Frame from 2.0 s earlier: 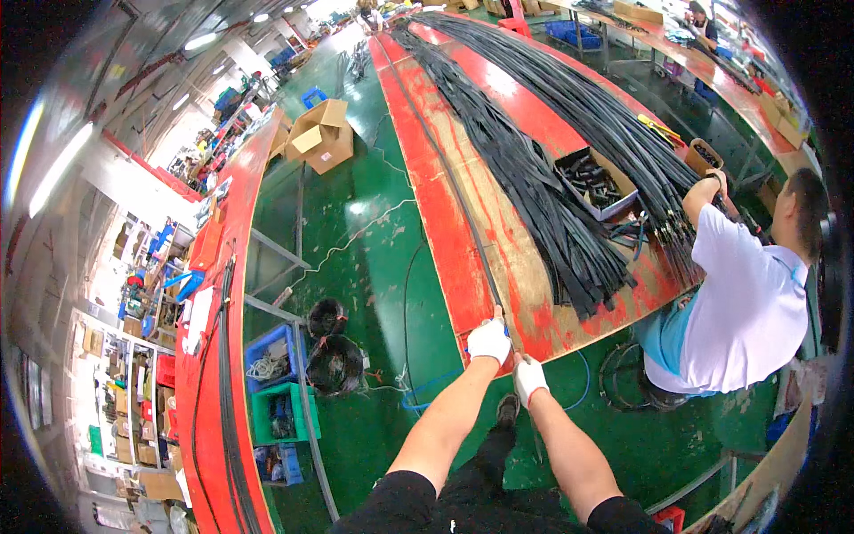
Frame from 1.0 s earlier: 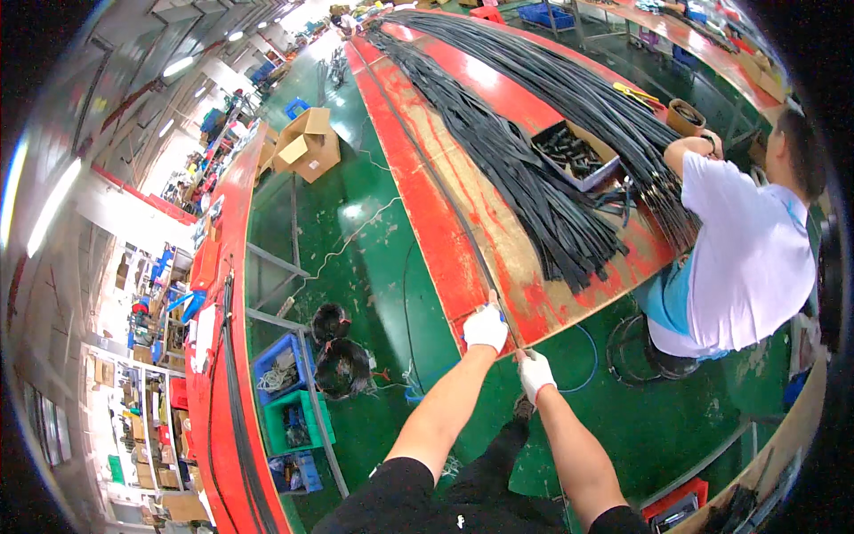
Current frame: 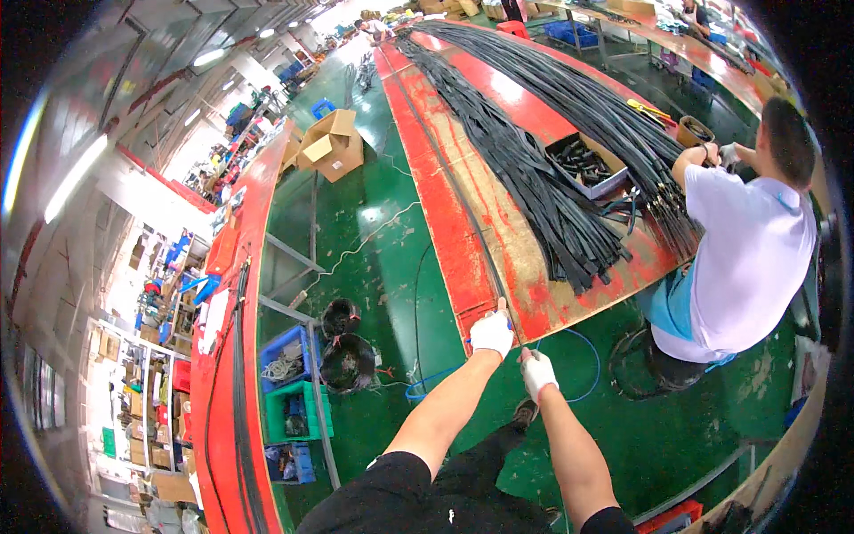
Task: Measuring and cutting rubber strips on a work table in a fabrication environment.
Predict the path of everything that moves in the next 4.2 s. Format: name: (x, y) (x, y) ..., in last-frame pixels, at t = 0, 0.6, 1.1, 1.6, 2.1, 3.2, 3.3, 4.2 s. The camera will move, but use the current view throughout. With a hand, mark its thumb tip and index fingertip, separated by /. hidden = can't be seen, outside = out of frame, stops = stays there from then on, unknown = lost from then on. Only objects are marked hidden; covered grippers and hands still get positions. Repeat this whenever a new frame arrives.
long black rubber sleeve: (447, 174) (463, 190) (462, 185) (465, 201) (453, 189) (455, 210) (466, 207) (461, 217)
blue air blow gun with hose: (510, 323) (513, 325) (520, 329) (509, 340) (510, 334) (502, 347) (507, 347) (502, 357)
thin metal pull wire: (522, 348) (550, 451) (534, 371) (543, 463) (531, 375) (524, 410) (530, 429) (526, 423)
left hand: (504, 327)/(499, 299) (508, 331)/(506, 301) (511, 320)/(506, 302) (505, 338)/(500, 316) (505, 341)/(500, 313) (493, 344)/(493, 321) (498, 341)/(497, 321) (493, 357)/(494, 332)
right hand: (525, 349)/(519, 363) outside (539, 380)/(534, 389) outside (539, 384)/(535, 395) (531, 433)/(525, 444) (544, 469)/(538, 478) (534, 437)/(529, 446)

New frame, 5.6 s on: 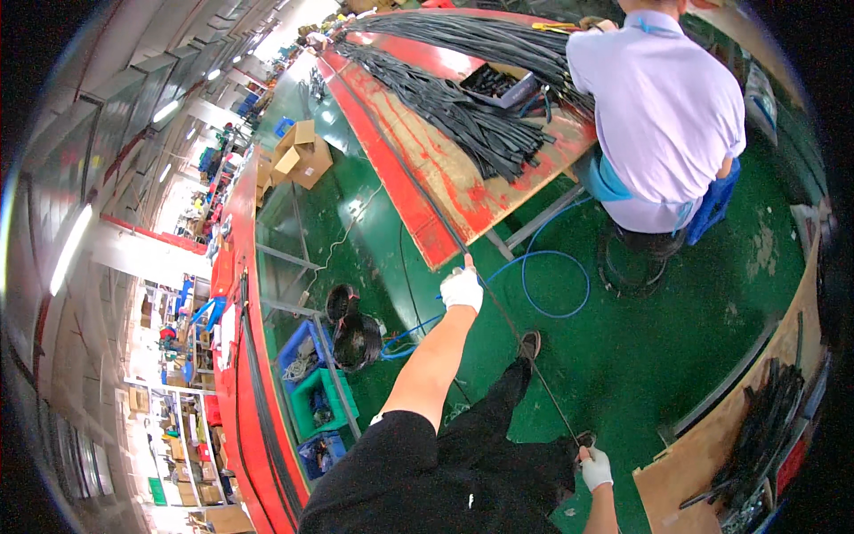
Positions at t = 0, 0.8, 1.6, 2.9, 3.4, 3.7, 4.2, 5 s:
long black rubber sleeve: (400, 158) (396, 162) (403, 175) (419, 189) (414, 191) (419, 193) (417, 191) (431, 202)
blue air blow gun with hose: (479, 280) (474, 284) (479, 290) (487, 307) (480, 306) (480, 304) (476, 302) (485, 315)
thin metal pull wire: (544, 384) (530, 375) (533, 370) (521, 351) (529, 369) (541, 378) (536, 385) (539, 360)
left hand: (469, 281)/(465, 256) (464, 281)/(458, 261) (472, 290)/(464, 266) (488, 316)/(474, 283) (479, 312)/(466, 280) (478, 309)/(468, 278) (473, 305)/(464, 275) (490, 320)/(476, 291)
right hand: (580, 448)/(578, 460) (559, 430)/(559, 437) (531, 360)/(532, 369) (516, 345)/(513, 354) (528, 367)/(529, 372) (539, 380)/(540, 384) (534, 384)/(533, 391) (539, 362)/(537, 363)

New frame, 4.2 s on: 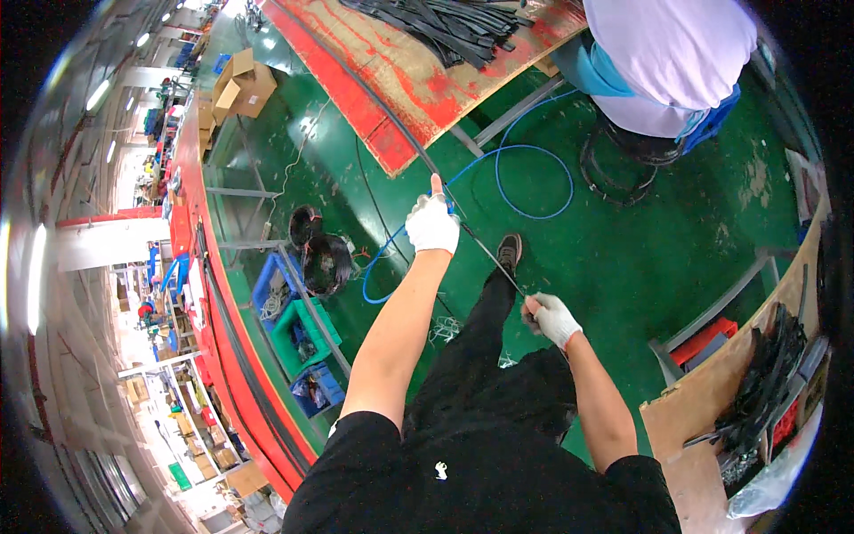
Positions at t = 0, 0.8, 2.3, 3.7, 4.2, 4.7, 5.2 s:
long black rubber sleeve: (366, 87) (383, 96) (399, 99) (406, 99) (412, 105) stops
blue air blow gun with hose: (450, 208) (463, 223) (470, 224) (472, 206) (466, 210) stops
thin metal pull wire: (527, 300) (530, 273) (494, 249) (524, 253) (534, 220) (527, 250) (542, 265)
left hand: (447, 212)/(432, 178) (468, 228)/(448, 195) (466, 229)/(457, 187) (471, 217)/(462, 175) (467, 213)/(461, 176) (463, 218)/(465, 176) (470, 217)/(467, 177)
right hand: (526, 300)/(523, 307) (531, 276)/(528, 276) (492, 242)/(492, 253) (514, 232)/(513, 239) (521, 197)/(514, 203) (474, 184)/(473, 197) (470, 196)/(477, 200)

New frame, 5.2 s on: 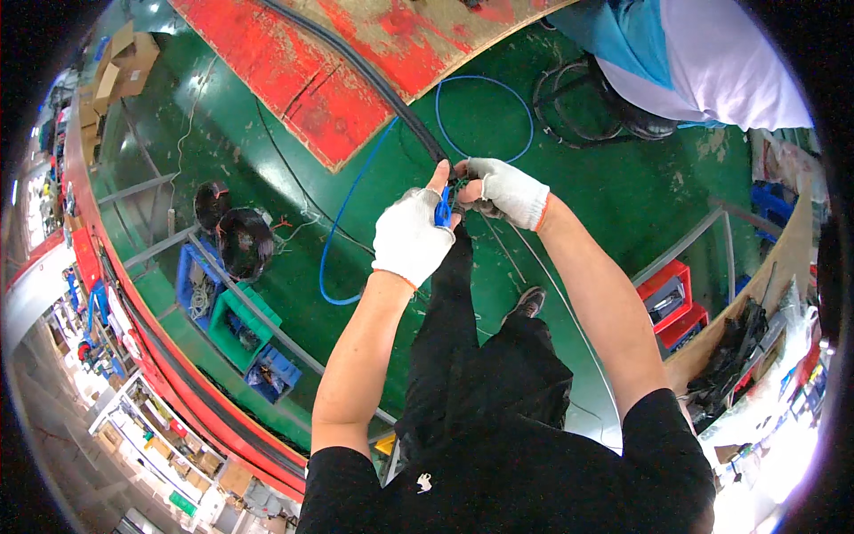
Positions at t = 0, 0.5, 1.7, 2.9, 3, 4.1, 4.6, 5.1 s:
long black rubber sleeve: (358, 61) (355, 60) (357, 61) (357, 61) (357, 60) (356, 63) (349, 67) (353, 79)
blue air blow gun with hose: (443, 210) (445, 212) (446, 211) (454, 206) (451, 209) (438, 211) (433, 220) (425, 226)
thin metal pull wire: (554, 287) (590, 353) (569, 306) (581, 325) (583, 328) (487, 229) (583, 304) hidden
left hand: (451, 220)/(443, 164) (447, 222)/(441, 168) (447, 219)/(441, 166) (458, 219)/(448, 162) (456, 220)/(446, 163) (443, 216)/(433, 163) (451, 214)/(420, 172) (440, 223)/(414, 181)
right hand: (455, 197)/(453, 191) (453, 194)/(458, 181) (464, 194)/(459, 181) (471, 194)/(472, 179) (468, 192)/(471, 181) (457, 199)/(462, 213) (542, 261)/(533, 250) (434, 195)/(434, 201)

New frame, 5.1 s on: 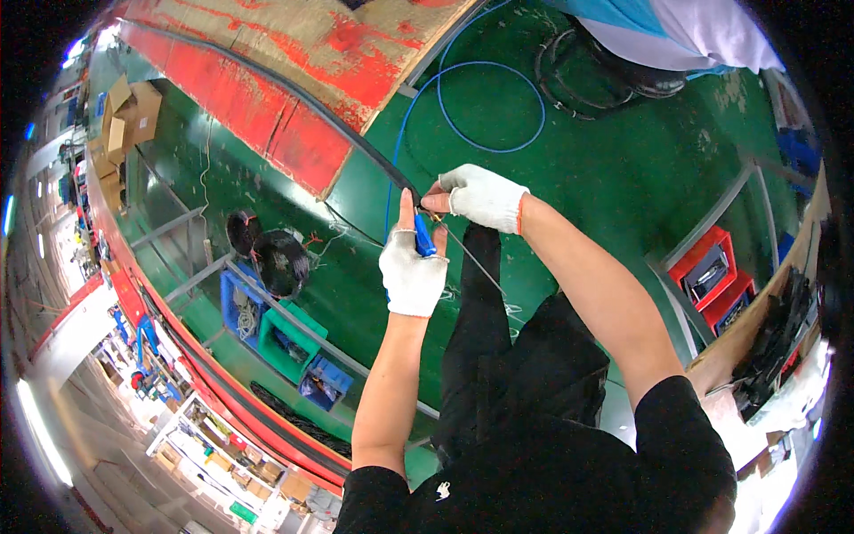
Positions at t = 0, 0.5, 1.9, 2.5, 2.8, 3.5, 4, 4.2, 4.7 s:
long black rubber sleeve: (318, 105) (310, 104) (301, 101) (226, 58) (167, 45) (123, 70) (126, 66) (141, 51) (139, 50)
blue air blow gun with hose: (423, 236) (441, 228) (433, 228) (458, 243) (529, 280) (532, 255) (448, 204) (419, 156) (409, 143)
left hand: (439, 230)/(403, 193) (439, 231)/(402, 194) (438, 232)/(394, 194) (468, 245)/(417, 212) (522, 289)/(532, 260) (535, 273)/(542, 247) (445, 226)/(453, 208) (412, 183)/(421, 167) (392, 169)/(412, 146)
right hand: (423, 205)/(430, 208) (436, 202)/(440, 207) (451, 222)/(450, 225) (430, 207)/(442, 211) (441, 214)/(452, 223) (445, 141)/(457, 133) (468, 109)/(480, 111) (490, 102)/(506, 98) (490, 104)/(503, 107)

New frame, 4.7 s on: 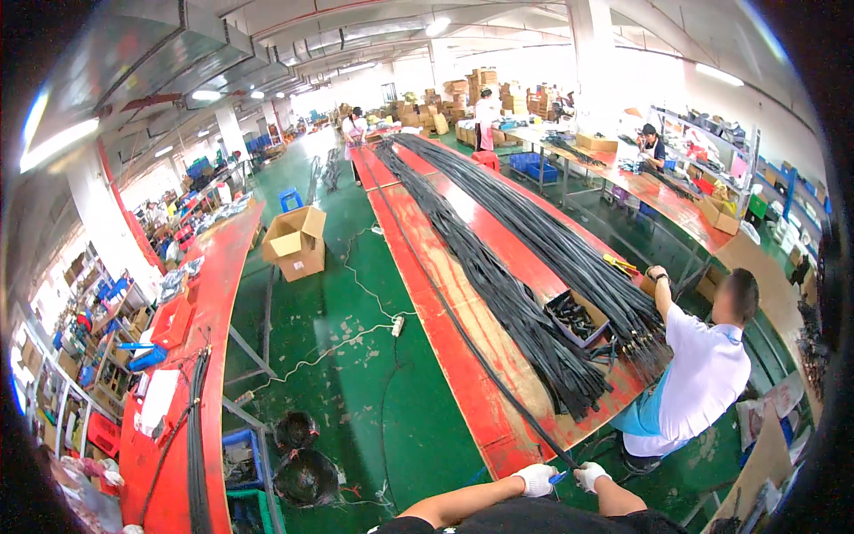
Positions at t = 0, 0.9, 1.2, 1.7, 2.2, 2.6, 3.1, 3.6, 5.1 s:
long black rubber sleeve: (439, 294) (449, 301) (454, 306) (447, 306) (455, 321) (465, 316) (476, 314) (522, 289) (582, 261)
left hand: (548, 485)/(553, 480) (551, 486)/(554, 481) (555, 485)/(558, 482) (550, 485)/(552, 482) (549, 483)/(553, 478) (551, 483)/(555, 476) (558, 480)/(559, 475) (561, 477)/(562, 474) (566, 472)/(566, 469)
right hand: (573, 473)/(575, 476) (575, 474)/(579, 473) (577, 475)/(581, 474) (570, 473)/(572, 476) (572, 468)/(576, 472) (574, 469)/(575, 471) (587, 462)/(588, 463) (598, 404)/(599, 404) (606, 340)/(607, 341)

